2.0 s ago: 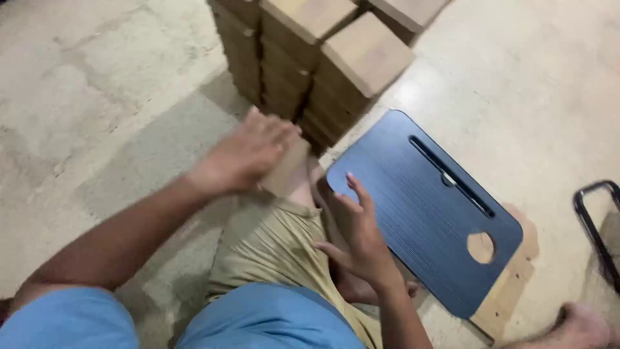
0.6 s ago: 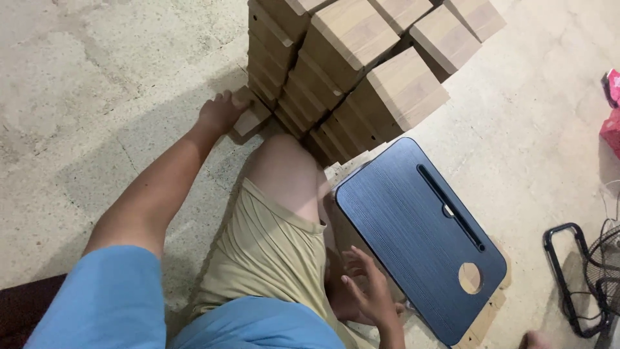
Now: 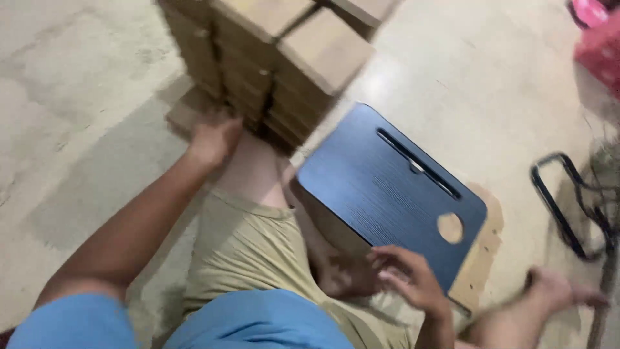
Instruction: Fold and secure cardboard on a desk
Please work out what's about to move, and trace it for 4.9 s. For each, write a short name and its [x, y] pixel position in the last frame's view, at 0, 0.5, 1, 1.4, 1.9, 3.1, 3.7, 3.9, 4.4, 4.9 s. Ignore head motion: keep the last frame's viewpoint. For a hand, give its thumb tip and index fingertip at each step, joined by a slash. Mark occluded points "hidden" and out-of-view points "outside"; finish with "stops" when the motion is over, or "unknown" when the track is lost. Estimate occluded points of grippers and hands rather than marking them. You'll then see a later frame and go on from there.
die-cut cardboard box blank: [479, 247] [479, 247] [479, 247] [500, 238] [483, 233] [458, 200] [440, 205] [438, 205] [435, 200] [435, 200]
left hand: [229, 123]/[235, 127] [395, 204]/[398, 203] [437, 207]/[437, 196] [443, 221]/[442, 209] [444, 221]/[443, 210] [399, 196]/[414, 173] [390, 190]/[400, 164] [393, 192]/[404, 167] stops
right hand: [380, 271]/[371, 253] [483, 222]/[499, 216] [458, 245]/[489, 256] [456, 259]/[490, 275] [474, 274]/[480, 278] [449, 254]/[444, 250] [462, 232]/[491, 229] [457, 230]/[486, 230] [421, 223]/[451, 207] [429, 231]/[452, 209]

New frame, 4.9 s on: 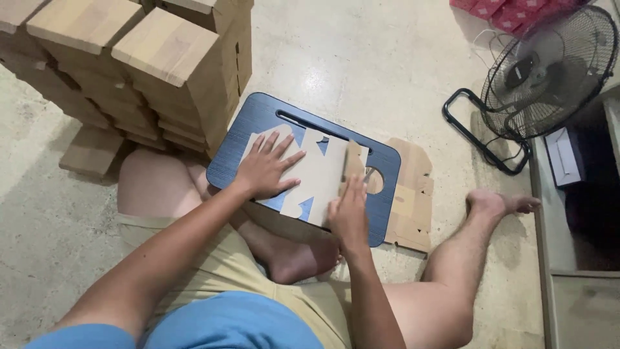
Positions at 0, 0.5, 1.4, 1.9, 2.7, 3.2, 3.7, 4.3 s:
die-cut cardboard box blank: [310, 174] [326, 179] [296, 181] [296, 180] [305, 180] [316, 187] [315, 180] [323, 183]
left hand: [299, 182]/[304, 153] [306, 183]/[309, 155] [273, 152]/[269, 129] [273, 165]/[264, 152] [323, 169]/[319, 150] [311, 205]/[314, 174] [268, 161]/[238, 135] [308, 181]/[303, 173]
right hand: [337, 205]/[353, 178] [386, 204]/[392, 188] [305, 203]/[322, 177] [309, 201]/[323, 177] [336, 186]/[339, 168] [401, 189]/[393, 177] [372, 203]/[390, 177] [369, 200]/[385, 176]

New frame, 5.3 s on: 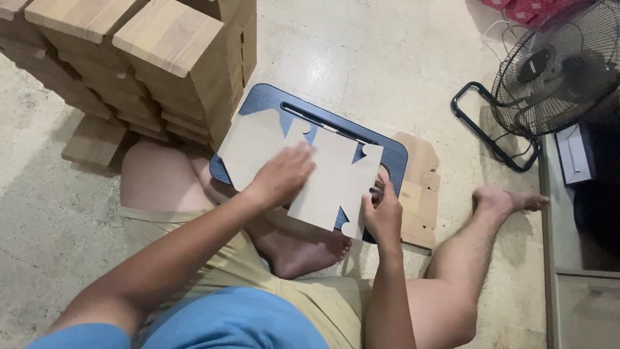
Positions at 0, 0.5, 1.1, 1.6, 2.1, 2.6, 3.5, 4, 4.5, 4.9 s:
left hand: [301, 178]/[313, 166] [316, 188]/[328, 172] [316, 189]/[327, 173] [314, 194]/[328, 178] [314, 192]/[327, 177] [314, 186]/[326, 175] [284, 174]/[285, 157] [284, 173]/[284, 157] [284, 173]/[285, 157] [296, 176]/[297, 160]
right hand: [366, 197]/[380, 173] [350, 243]/[342, 199] [355, 206]/[367, 181] [368, 184]/[392, 165] [375, 193]/[361, 177] [354, 206]/[339, 181] [320, 202]/[332, 169] [324, 174]/[347, 136] [311, 190]/[327, 183] [314, 157]/[321, 125]

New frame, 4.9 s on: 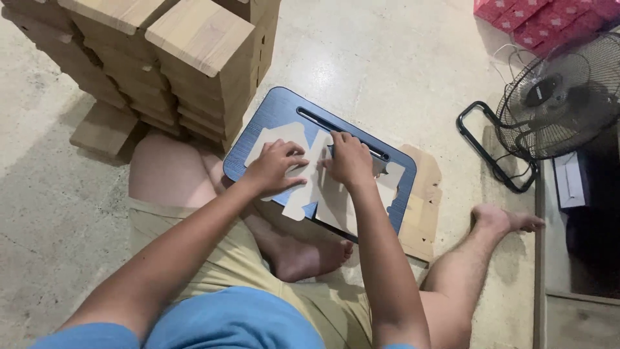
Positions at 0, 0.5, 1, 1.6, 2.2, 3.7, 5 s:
die-cut cardboard box blank: [320, 174] [317, 175] [320, 178] [317, 177] [322, 180] [331, 191] [327, 179]
left hand: [306, 180]/[307, 165] [279, 163]/[272, 148] [279, 162]/[273, 150] [271, 155]/[274, 152] [268, 150]/[269, 150] [290, 239]/[309, 192] [312, 197]/[311, 179]
right hand: [324, 162]/[332, 132] [318, 166]/[328, 128] [298, 180]/[311, 170] [292, 153]/[303, 116] [295, 166]/[289, 158] [336, 255]/[340, 210] [344, 221]/[357, 187]

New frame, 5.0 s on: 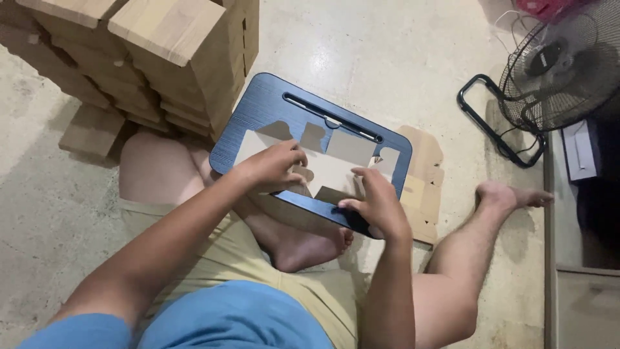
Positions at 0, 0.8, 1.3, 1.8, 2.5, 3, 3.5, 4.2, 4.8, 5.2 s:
die-cut cardboard box blank: [320, 166] [320, 166] [314, 162] [313, 159] [314, 158] [310, 156] [311, 154] [316, 152] [329, 147] [333, 148]
left hand: [305, 185]/[303, 167] [330, 188]/[333, 187] [328, 188]/[331, 186] [325, 180]/[329, 180] [326, 189]/[336, 183] [328, 189]/[334, 184] [329, 184]/[329, 180] [299, 170]/[300, 166] [326, 168]/[327, 175] [334, 166]/[327, 171]
right hand: [340, 208]/[352, 172] [366, 209]/[372, 207] [357, 188]/[361, 188] [365, 187]/[369, 189] [355, 189]/[356, 190] [344, 190]/[344, 190] [347, 190]/[340, 188] [351, 183]/[344, 179] [350, 187]/[344, 185] [348, 191]/[345, 187]

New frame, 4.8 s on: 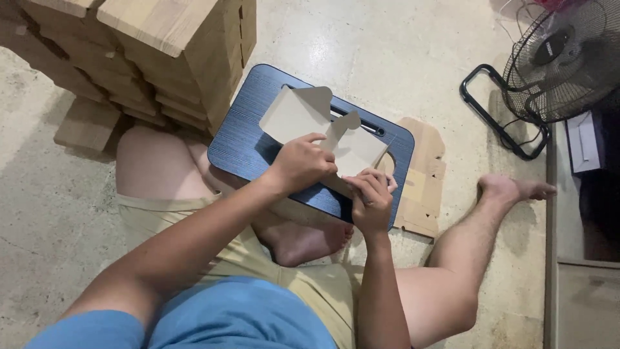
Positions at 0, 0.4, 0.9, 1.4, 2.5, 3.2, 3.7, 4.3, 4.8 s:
die-cut cardboard box blank: [329, 141] [333, 141] [338, 142] [348, 137] [350, 150] [339, 157] [342, 157] stops
left hand: [325, 162]/[327, 169] [334, 160]/[327, 165] [347, 171]/[335, 170] [353, 168]/[348, 171] [319, 136]/[319, 141] [288, 171]/[290, 173] [268, 155]/[267, 158] [301, 166]/[292, 157] [306, 170]/[304, 164]
right hand: [351, 181]/[344, 180] [348, 186]/[346, 182] [350, 184]/[349, 185] [351, 181]/[353, 182] [381, 187]/[382, 176] [329, 211]/[323, 190] [328, 181]/[322, 180] [328, 177]/[322, 172] [327, 180]/[316, 173]

